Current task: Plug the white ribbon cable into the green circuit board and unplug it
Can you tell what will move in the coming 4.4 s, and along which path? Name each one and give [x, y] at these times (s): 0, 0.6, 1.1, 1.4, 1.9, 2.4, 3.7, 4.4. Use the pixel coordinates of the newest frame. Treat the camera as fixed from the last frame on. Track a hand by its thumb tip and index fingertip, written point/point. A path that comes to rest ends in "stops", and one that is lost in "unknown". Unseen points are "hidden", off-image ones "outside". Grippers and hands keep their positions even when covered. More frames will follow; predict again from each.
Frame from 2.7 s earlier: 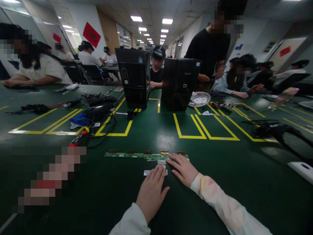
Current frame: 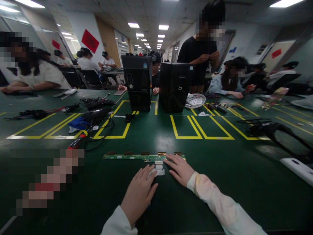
long green circuit board: [144, 157] [143, 157] [161, 158] [200, 159] [240, 161] [251, 155] [255, 158] [255, 158]
white ribbon cable: [153, 176] [147, 182] [164, 182] [196, 175] [226, 163] [234, 151] [235, 156] [234, 166]
left hand: [155, 183]/[158, 170] [123, 187]/[124, 173] [123, 181]/[124, 170] stops
right hand: [171, 171]/[164, 161] [166, 181]/[158, 167] [184, 192]/[176, 170] [215, 190]/[210, 171] [241, 178]/[242, 168] [246, 162]/[251, 160] [246, 162]/[246, 158] [244, 167]/[237, 158]

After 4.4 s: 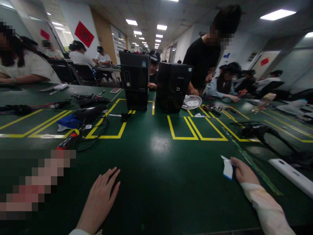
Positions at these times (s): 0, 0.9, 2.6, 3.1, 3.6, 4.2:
long green circuit board: [249, 160] [249, 160] [246, 158] [238, 160] [229, 163] [230, 167]
white ribbon cable: [228, 166] [178, 174] [148, 181] [148, 182] stops
left hand: [119, 184]/[119, 170] [118, 184]/[118, 170] [152, 194]/[158, 181] [152, 193]/[158, 183] [151, 192]/[158, 183] [149, 190]/[157, 183]
right hand: [237, 168]/[230, 159] [185, 184]/[180, 171] [242, 161]/[251, 161] unknown

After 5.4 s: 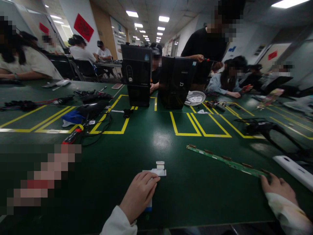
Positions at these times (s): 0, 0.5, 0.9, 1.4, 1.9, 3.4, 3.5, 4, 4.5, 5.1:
long green circuit board: hidden [196, 157] [164, 153] [150, 153] [148, 153] stops
left hand: [154, 185]/[162, 179] [151, 181]/[156, 176] [150, 180]/[156, 176] [151, 181]/[158, 175] [152, 181]/[159, 173] [164, 181]/[166, 169] stops

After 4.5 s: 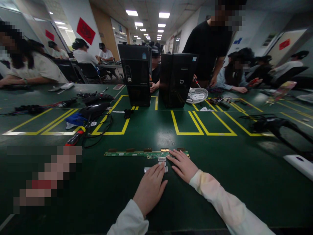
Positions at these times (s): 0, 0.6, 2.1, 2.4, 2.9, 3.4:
left hand: [166, 181]/[167, 168] [165, 181]/[167, 168] [166, 183]/[167, 167] [165, 182]/[167, 166] [161, 179]/[165, 163] [129, 182]/[134, 170]
right hand: [173, 166]/[167, 157] [173, 166]/[167, 157] [173, 167]/[167, 157] [174, 167]/[167, 157] [174, 167]/[167, 157] [171, 177]/[163, 166]

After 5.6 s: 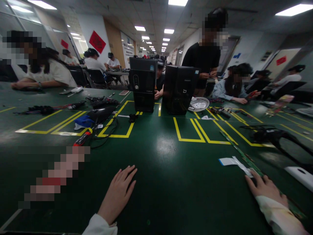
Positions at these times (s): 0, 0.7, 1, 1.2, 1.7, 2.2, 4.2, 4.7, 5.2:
long green circuit board: [248, 161] [250, 163] [250, 163] [250, 163] [250, 163] [250, 163] hidden hidden [223, 157]
white ribbon cable: [233, 162] [233, 162] [234, 167] [235, 168] [221, 160] [161, 176] [142, 193] stops
right hand: [248, 175]/[253, 170] [249, 178]/[247, 171] [248, 176]/[247, 174] [248, 178]/[248, 174] [234, 175]/[233, 166] [176, 187]/[172, 170] unknown

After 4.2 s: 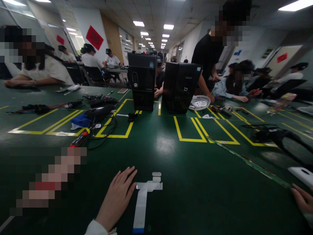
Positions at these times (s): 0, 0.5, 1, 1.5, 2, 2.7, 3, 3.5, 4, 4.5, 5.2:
long green circuit board: hidden hidden [225, 157] [167, 151] [141, 154] [141, 155] [141, 156] [148, 159] [149, 159] [147, 160] [146, 160]
white ribbon cable: [142, 197] [142, 197] [142, 197] [142, 197] [142, 197] [142, 197] [142, 197] [149, 189] [148, 187] [149, 182] [150, 182]
left hand: [135, 184]/[137, 171] [135, 184]/[137, 171] [135, 184]/[136, 170] [135, 183]/[137, 170] [135, 184]/[137, 170] [135, 183]/[137, 170] [135, 183]/[138, 171] [155, 194]/[159, 180] [164, 193]/[166, 179] [168, 191]/[167, 175] [169, 191]/[167, 175]

